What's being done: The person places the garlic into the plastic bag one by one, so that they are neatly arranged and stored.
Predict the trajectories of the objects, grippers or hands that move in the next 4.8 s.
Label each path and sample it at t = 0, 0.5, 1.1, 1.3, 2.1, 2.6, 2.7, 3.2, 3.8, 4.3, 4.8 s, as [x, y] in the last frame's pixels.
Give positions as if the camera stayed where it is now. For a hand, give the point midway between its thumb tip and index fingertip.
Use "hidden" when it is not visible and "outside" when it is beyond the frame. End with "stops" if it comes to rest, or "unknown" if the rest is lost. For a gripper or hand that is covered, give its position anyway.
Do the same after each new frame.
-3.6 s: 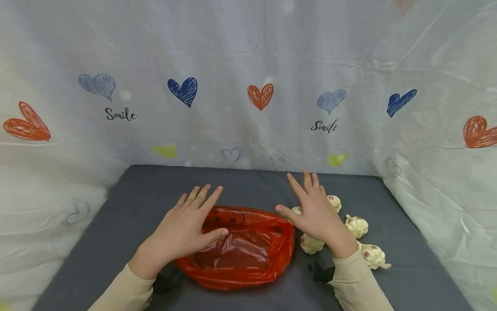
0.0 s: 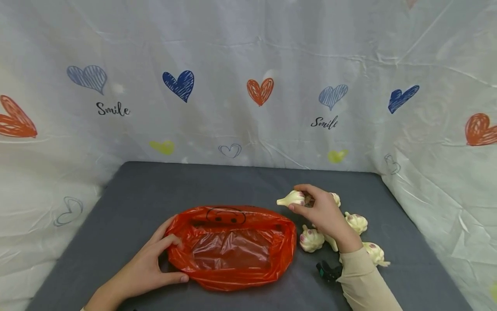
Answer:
white garlic bulb with purple marks: [295, 200] [283, 191] [258, 192] [248, 193] [215, 210] [212, 214] [212, 215] [210, 219] [208, 224] stops
right hand: [289, 198] [277, 190] [251, 192] [241, 193] [209, 211] [206, 215] [206, 216] [204, 222] [201, 227] stops

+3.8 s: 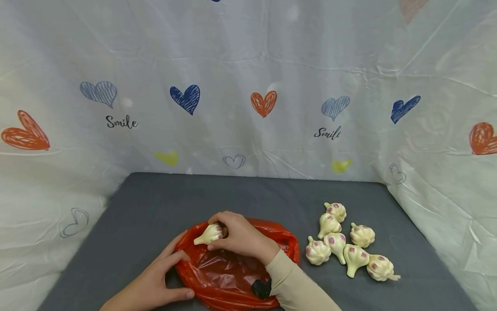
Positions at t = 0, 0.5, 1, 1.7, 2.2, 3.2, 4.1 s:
right hand: [205, 237] [204, 238] [203, 238] [214, 222] [237, 201] [296, 175] [326, 178]

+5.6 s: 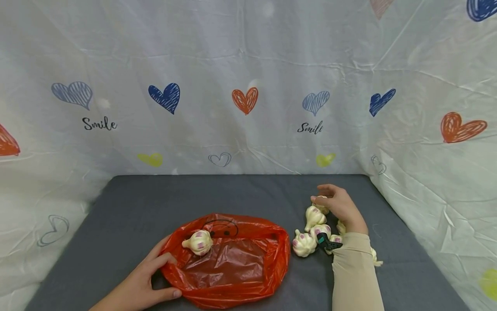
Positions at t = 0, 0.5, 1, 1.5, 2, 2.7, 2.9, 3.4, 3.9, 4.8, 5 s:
white garlic bulb with purple marks: [321, 204] [319, 204] [318, 202] [315, 197] [311, 188] [302, 183] [296, 182] [287, 183] [275, 186] [250, 199] [244, 202]
right hand: [313, 192] [313, 195] [314, 192] [312, 187] [309, 179] [299, 175] [294, 175] [282, 176] [269, 181] [244, 195] [239, 198]

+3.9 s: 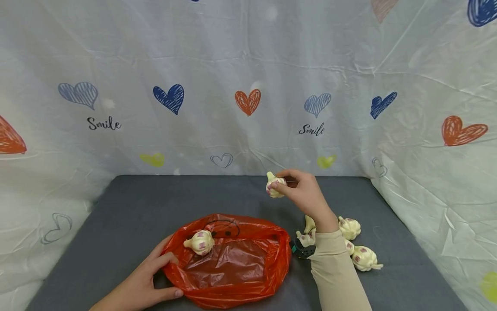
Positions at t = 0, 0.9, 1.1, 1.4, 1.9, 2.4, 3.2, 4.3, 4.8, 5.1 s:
white garlic bulb with purple marks: [276, 187] [252, 199] [246, 202] [237, 210] [224, 223] [220, 230] [220, 234] stops
right hand: [271, 182] [246, 195] [240, 199] [230, 208] [217, 222] [211, 230] [210, 235] [211, 221] [232, 197] [251, 196]

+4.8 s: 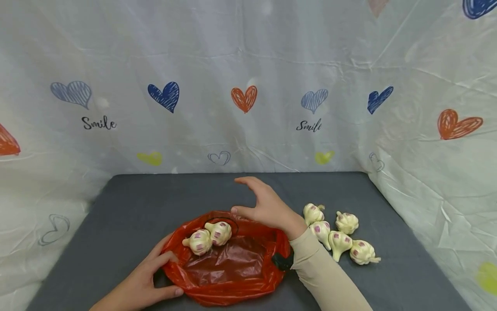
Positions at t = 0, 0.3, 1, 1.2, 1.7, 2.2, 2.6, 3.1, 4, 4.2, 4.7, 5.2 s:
white garlic bulb with purple marks: [313, 213] [313, 213] [313, 213] [313, 213] [313, 213] [313, 213] [313, 213] [313, 213] [312, 210] [312, 208] [309, 207] [307, 205]
right hand: [231, 195] [249, 193] [281, 198] [289, 197] [301, 197] [304, 203] [303, 206] [304, 207] [304, 205] [303, 203] unknown

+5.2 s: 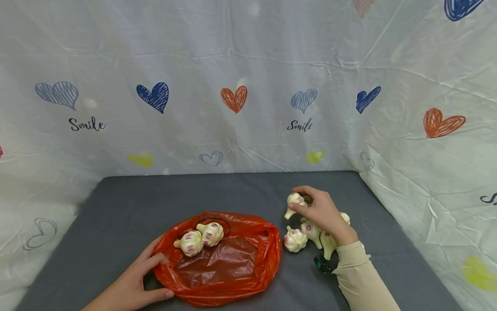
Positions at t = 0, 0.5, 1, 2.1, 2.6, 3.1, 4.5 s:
white garlic bulb with purple marks: [295, 203] [287, 205] [280, 206] [260, 216] [254, 219] [248, 223] [238, 234]
right hand: [288, 199] [280, 201] [273, 203] [252, 214] [245, 217] [239, 222] [231, 229]

